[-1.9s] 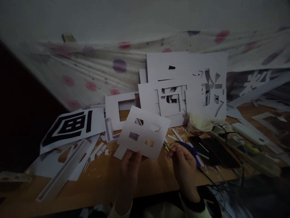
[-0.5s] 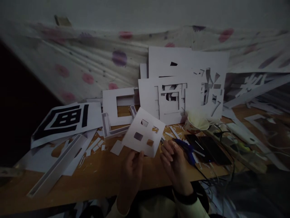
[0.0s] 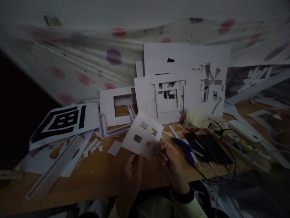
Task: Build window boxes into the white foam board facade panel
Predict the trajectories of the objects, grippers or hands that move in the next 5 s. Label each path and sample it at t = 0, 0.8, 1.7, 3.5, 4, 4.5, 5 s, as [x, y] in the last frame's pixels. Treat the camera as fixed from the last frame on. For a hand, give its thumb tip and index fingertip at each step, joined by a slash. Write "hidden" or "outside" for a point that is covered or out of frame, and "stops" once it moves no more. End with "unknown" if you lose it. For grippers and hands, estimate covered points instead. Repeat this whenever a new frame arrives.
white foam board facade panel with four windows: [143, 135] [147, 138] [141, 134] [139, 135] [138, 137] [146, 161] [149, 147]
left hand: [142, 154]/[144, 159] [149, 156]/[149, 160] [141, 149]/[140, 152] [137, 151]/[137, 150] [136, 154]/[137, 157] [127, 160]/[131, 155] [123, 159]/[120, 156]
right hand: [167, 145]/[163, 151] [148, 158]/[147, 160] [172, 154]/[177, 151] unknown

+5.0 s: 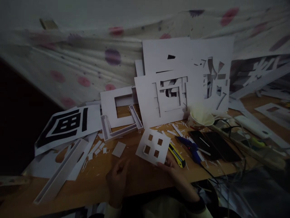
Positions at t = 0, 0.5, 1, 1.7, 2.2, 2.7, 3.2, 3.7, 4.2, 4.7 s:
white foam board facade panel with four windows: [154, 147] [154, 147] [154, 150] [151, 150] [147, 160] [149, 157] [148, 158] [142, 160] stops
left hand: [128, 160]/[124, 158] [139, 159]/[140, 155] [138, 158]/[141, 157] [143, 165]/[137, 149] [141, 165]/[141, 155] [143, 164]/[138, 148] [110, 156]/[106, 153] [113, 159]/[109, 156] [130, 155]/[123, 142] [136, 155]/[132, 160]
right hand: [157, 163]/[155, 152] [156, 164]/[153, 155] [156, 167]/[153, 159] [153, 169]/[150, 158] [152, 176]/[148, 173] [152, 175]/[151, 173] [153, 173]/[151, 171] [142, 176]/[142, 172] [128, 127]/[122, 131] [143, 170]/[132, 150]

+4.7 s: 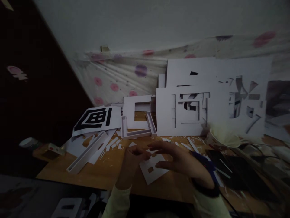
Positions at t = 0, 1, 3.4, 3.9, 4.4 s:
small white foam board piece: [132, 145] [132, 145] [123, 150] [170, 193] [163, 177]
left hand: [151, 153]/[146, 156] [152, 162]/[162, 172] [125, 155]/[124, 155] [169, 190]/[167, 188] [162, 178]/[161, 175]
right hand: [156, 166]/[149, 147] [154, 163]/[152, 166] unknown

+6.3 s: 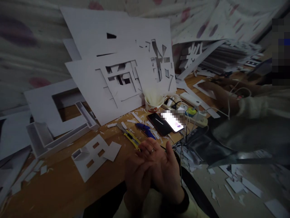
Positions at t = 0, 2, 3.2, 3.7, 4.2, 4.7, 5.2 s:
small white foam board piece: [112, 151] [112, 151] [111, 149] [44, 191] [43, 201] [36, 211] [101, 155]
yellow utility knife: [130, 138] [130, 138] [140, 149] [96, 161] [98, 185] [98, 167] [133, 145]
left hand: [149, 165]/[153, 164] [102, 162]/[107, 161] [110, 153]/[106, 143] [44, 204]/[55, 186] [42, 213]/[51, 191] outside/[44, 201] [104, 160]/[99, 150]
right hand: [169, 139]/[151, 139] [161, 156]/[161, 146] [136, 156]/[139, 146] [89, 165]/[93, 162] [95, 192]/[93, 181] [97, 168]/[97, 164] [129, 155]/[131, 144]

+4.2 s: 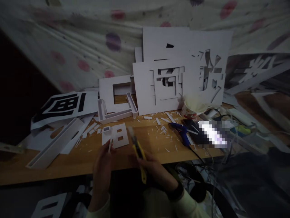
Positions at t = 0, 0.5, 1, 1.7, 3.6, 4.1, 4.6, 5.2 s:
small white foam board piece: [110, 144] [110, 146] [141, 135] stops
yellow utility knife: [139, 154] [137, 143] [170, 137] [173, 137] hidden hidden hidden [161, 142]
left hand: [108, 151]/[109, 143] [108, 155]/[108, 146] [141, 140]/[138, 131] [139, 140]/[137, 130] [244, 189]/[252, 192] [223, 170]/[246, 153] [135, 136]/[134, 128] [134, 135]/[135, 133]
right hand: [139, 157]/[134, 151] [138, 142]/[136, 141] [166, 143]/[167, 137] [169, 142]/[168, 140] unknown

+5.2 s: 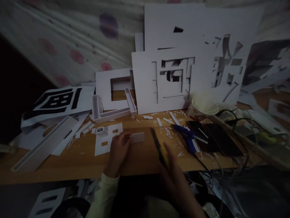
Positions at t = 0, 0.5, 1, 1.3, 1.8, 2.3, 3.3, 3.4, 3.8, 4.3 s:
small white foam board piece: [137, 137] [138, 134] [139, 134] [139, 134] [139, 134] [139, 134] [139, 134] [139, 134] [134, 135] [99, 120]
yellow utility knife: [161, 151] [143, 146] [143, 146] [143, 146] [143, 146] [143, 145] [140, 144] [141, 144] [141, 143] [148, 143]
left hand: [131, 138]/[132, 135] [133, 137]/[132, 136] [132, 137]/[133, 136] [132, 136]/[133, 136] [132, 136]/[133, 136] [132, 136]/[133, 136] [132, 136]/[134, 137] [132, 136]/[133, 136] [128, 131]/[129, 130] [92, 118]/[89, 109]
right hand: [162, 162]/[163, 144] [147, 158]/[140, 140] [149, 159]/[140, 141] [149, 160]/[140, 141] [149, 160]/[140, 141] [150, 161]/[140, 141] [147, 159]/[141, 143] [147, 158]/[140, 143] [145, 155]/[140, 142] [153, 151]/[148, 137]

